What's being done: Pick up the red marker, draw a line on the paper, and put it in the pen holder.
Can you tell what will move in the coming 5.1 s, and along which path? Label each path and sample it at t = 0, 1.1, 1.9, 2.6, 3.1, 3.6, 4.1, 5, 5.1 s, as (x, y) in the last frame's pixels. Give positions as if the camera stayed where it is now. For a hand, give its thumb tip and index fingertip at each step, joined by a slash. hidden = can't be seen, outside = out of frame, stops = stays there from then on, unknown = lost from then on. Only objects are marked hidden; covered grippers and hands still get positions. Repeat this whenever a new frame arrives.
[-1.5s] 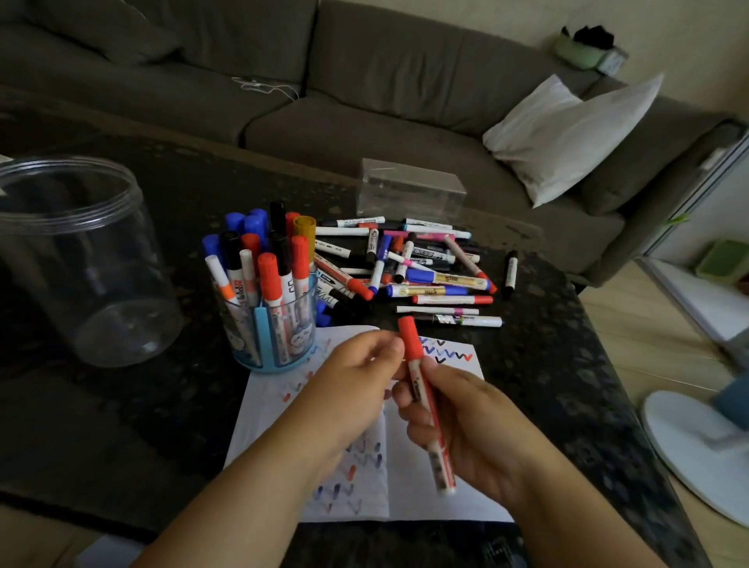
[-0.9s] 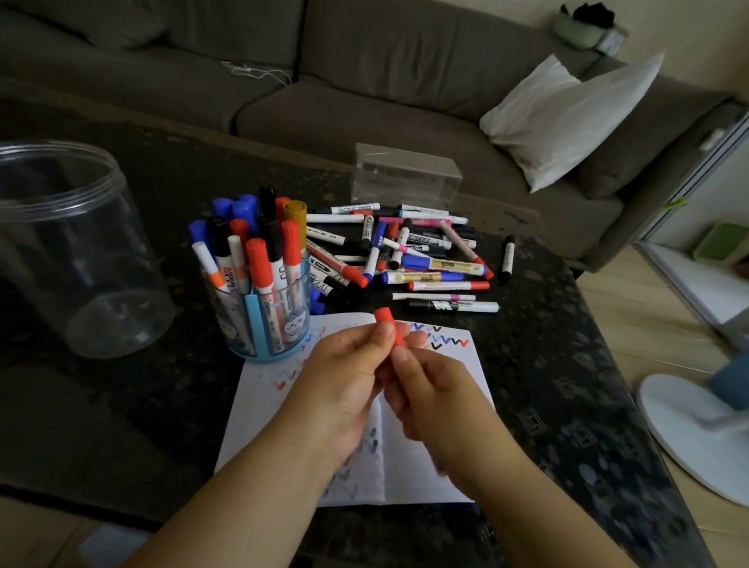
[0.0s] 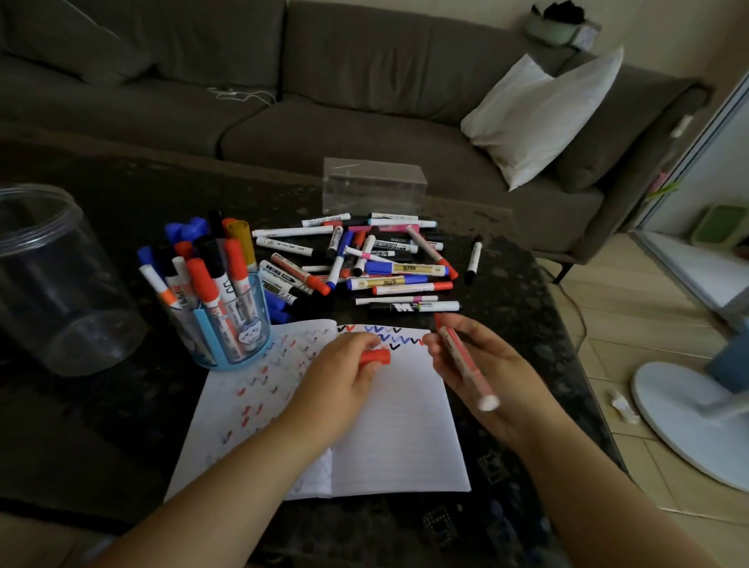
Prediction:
red-capped marker: (465, 364) (451, 334) (476, 324) (436, 388) (420, 407) (291, 386) (265, 272) (207, 257) (207, 277)
left hand: (377, 356)/(382, 335) (394, 379)/(398, 371) (372, 338)/(381, 331) (353, 418)/(374, 399) (336, 456)/(336, 484) (263, 386)/(258, 381) (190, 345)/(191, 322) (180, 344)/(173, 277) (186, 342)/(180, 271)
right hand: (445, 344)/(433, 320) (409, 326)/(422, 341) (425, 308)/(433, 329) (378, 361)/(396, 412) (379, 360)/(417, 405) (281, 388)/(269, 353) (258, 265)/(265, 270) (198, 249)/(205, 250) (192, 262)/(207, 260)

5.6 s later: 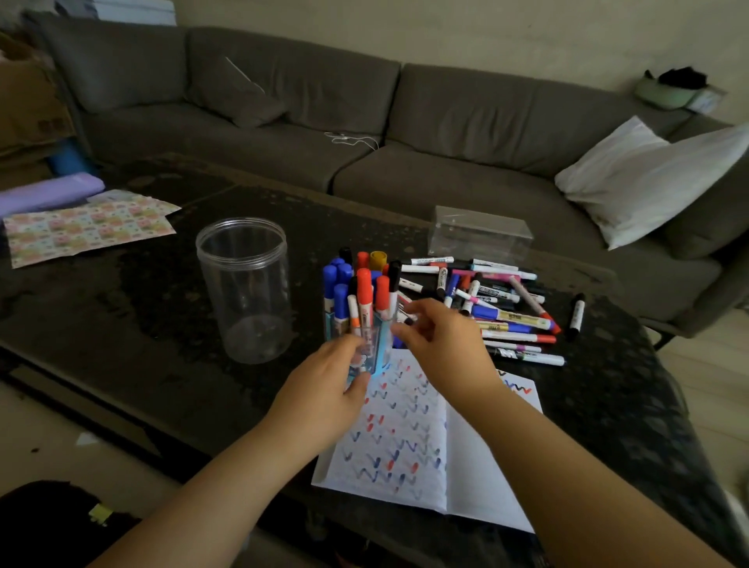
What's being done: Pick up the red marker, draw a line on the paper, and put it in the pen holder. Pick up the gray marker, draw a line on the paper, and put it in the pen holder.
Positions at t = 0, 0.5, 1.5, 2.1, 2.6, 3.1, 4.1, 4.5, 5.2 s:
gray marker with black cap: (525, 356) (518, 354) (517, 455) (491, 435) (536, 433) (582, 395) (579, 396) (587, 395) (565, 382)
left hand: (373, 365)/(375, 330) (485, 374)/(488, 351) (491, 378)/(514, 388) (451, 363)/(466, 371) (468, 387)/(475, 380) (494, 410)/(493, 397) (497, 451)/(493, 438) (501, 431)/(500, 418) (467, 384)/(479, 370)
right hand: (392, 323)/(401, 306) (534, 368)/(531, 353) (499, 390)/(471, 408) (464, 407)/(464, 426) (527, 392)/(512, 374) (545, 369)/(525, 383) (531, 385)/(543, 400) (539, 381)/(548, 396) (526, 363)/(534, 383)

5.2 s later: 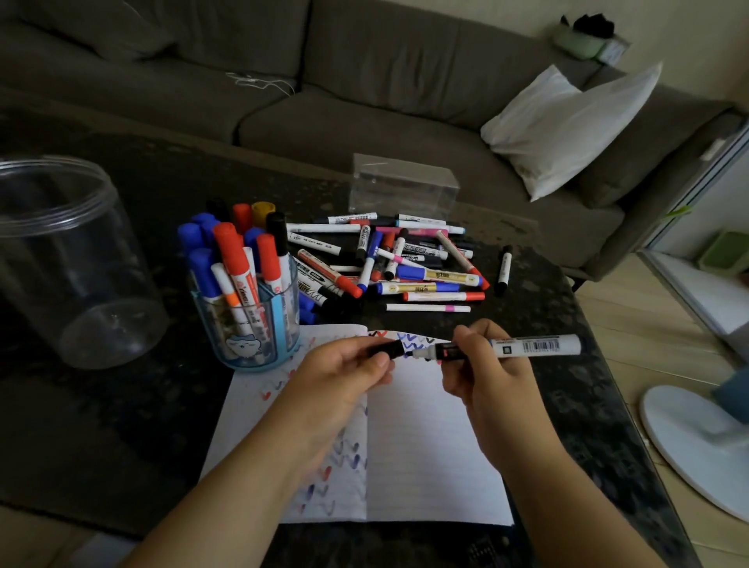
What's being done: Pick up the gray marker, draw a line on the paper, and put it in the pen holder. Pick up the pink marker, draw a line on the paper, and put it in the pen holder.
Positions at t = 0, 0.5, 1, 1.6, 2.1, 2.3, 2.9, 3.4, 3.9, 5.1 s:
gray marker with black cap: (495, 348) (463, 346) (466, 346) hidden hidden hidden hidden hidden hidden hidden
thin white and pink marker: (428, 308) (428, 308) (428, 308) (428, 308) (428, 308) (428, 308) (428, 308) (428, 308) (433, 314) (441, 439)
left hand: (386, 360)/(398, 343) (413, 377)/(419, 388) (406, 369)/(413, 354) unknown
right hand: (452, 328)/(461, 353) (430, 333)/(434, 356) (493, 319)/(474, 344) unknown

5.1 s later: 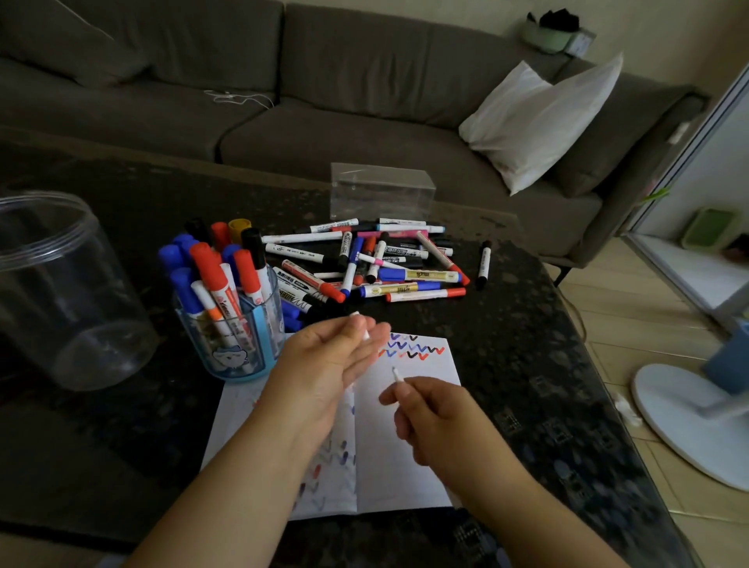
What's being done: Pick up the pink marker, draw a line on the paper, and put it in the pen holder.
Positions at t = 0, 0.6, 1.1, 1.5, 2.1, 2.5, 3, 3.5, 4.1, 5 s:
thin white and pink marker: (421, 430) (478, 326) (480, 335) (476, 335) (480, 332) (471, 332) (447, 333) (466, 332) outside hidden
left hand: (364, 317)/(378, 319) (407, 370)/(410, 362) (417, 371)/(419, 366) (416, 373)/(419, 366) (384, 346)/(395, 338) (378, 348)/(392, 336) (395, 355)/(408, 369) (403, 340)/(413, 339) unknown
right hand: (397, 382)/(376, 405) (453, 342)/(439, 333) (441, 340)/(443, 347) (438, 344)/(441, 354) (439, 331)/(434, 337) (429, 327)/(418, 338) (418, 335)/(405, 342) (466, 324)/(453, 337) outside (257, 440)/(254, 421)

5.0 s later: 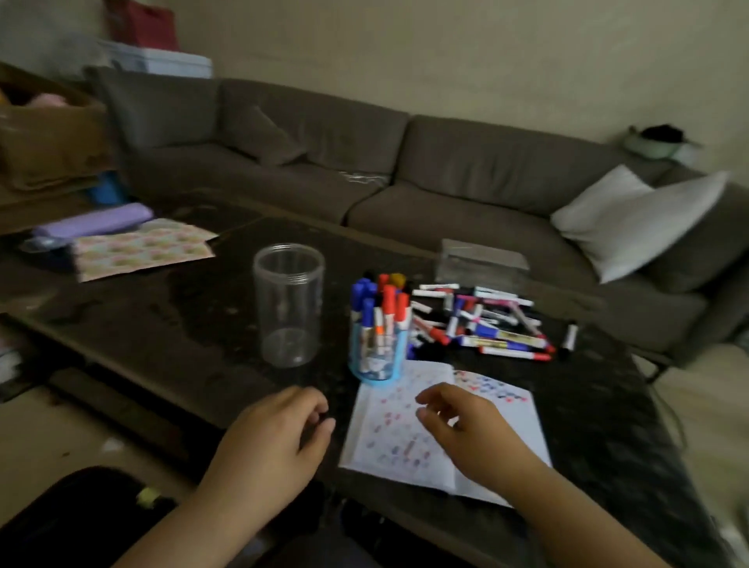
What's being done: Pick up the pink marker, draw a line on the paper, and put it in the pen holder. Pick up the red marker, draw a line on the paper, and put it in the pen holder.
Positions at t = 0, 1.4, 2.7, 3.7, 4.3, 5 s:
red-capped marker: (431, 330) (456, 324) (516, 426) (571, 398) (562, 401) (579, 391)
left hand: (337, 422)/(332, 419) (459, 363)/(457, 361) (485, 365)/(493, 379) (508, 421)/(502, 415) (507, 422)/(502, 413) (502, 407)/(503, 404)
right hand: (416, 405)/(411, 397) (470, 335)/(476, 340) (493, 402)/(490, 428) (541, 382)/(535, 390) (530, 390)/(532, 396) (544, 378)/(544, 384)

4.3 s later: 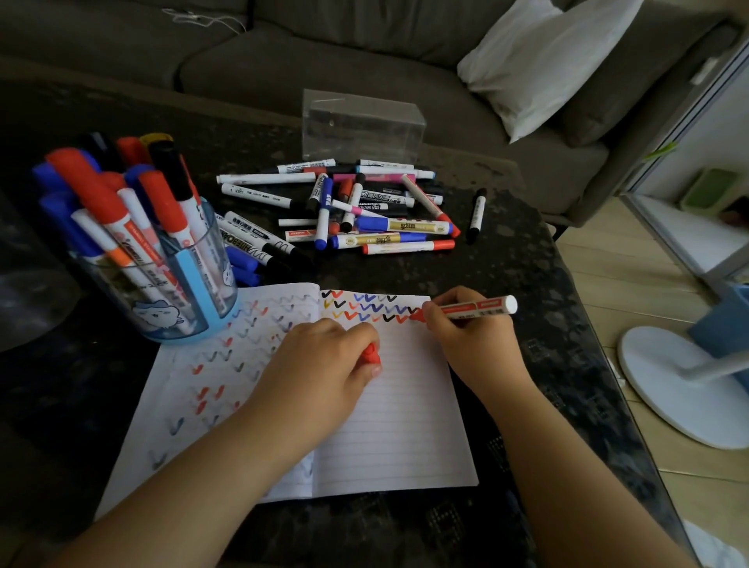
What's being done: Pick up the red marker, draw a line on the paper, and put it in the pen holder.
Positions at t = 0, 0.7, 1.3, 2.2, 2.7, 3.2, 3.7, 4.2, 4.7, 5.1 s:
red-capped marker: (465, 310) (486, 295) (454, 295) (451, 355) (422, 336) (150, 370) hidden hidden hidden hidden
left hand: (388, 358)/(382, 344) (379, 340)/(380, 335) (362, 316)/(378, 307) (393, 365)/(401, 383) (371, 359)/(376, 359) outside unknown
right hand: (423, 300)/(425, 308) (440, 281)/(440, 290) (418, 275)/(413, 303) (418, 335)/(421, 364) (457, 306)/(434, 338) (192, 340)/(188, 342) unknown

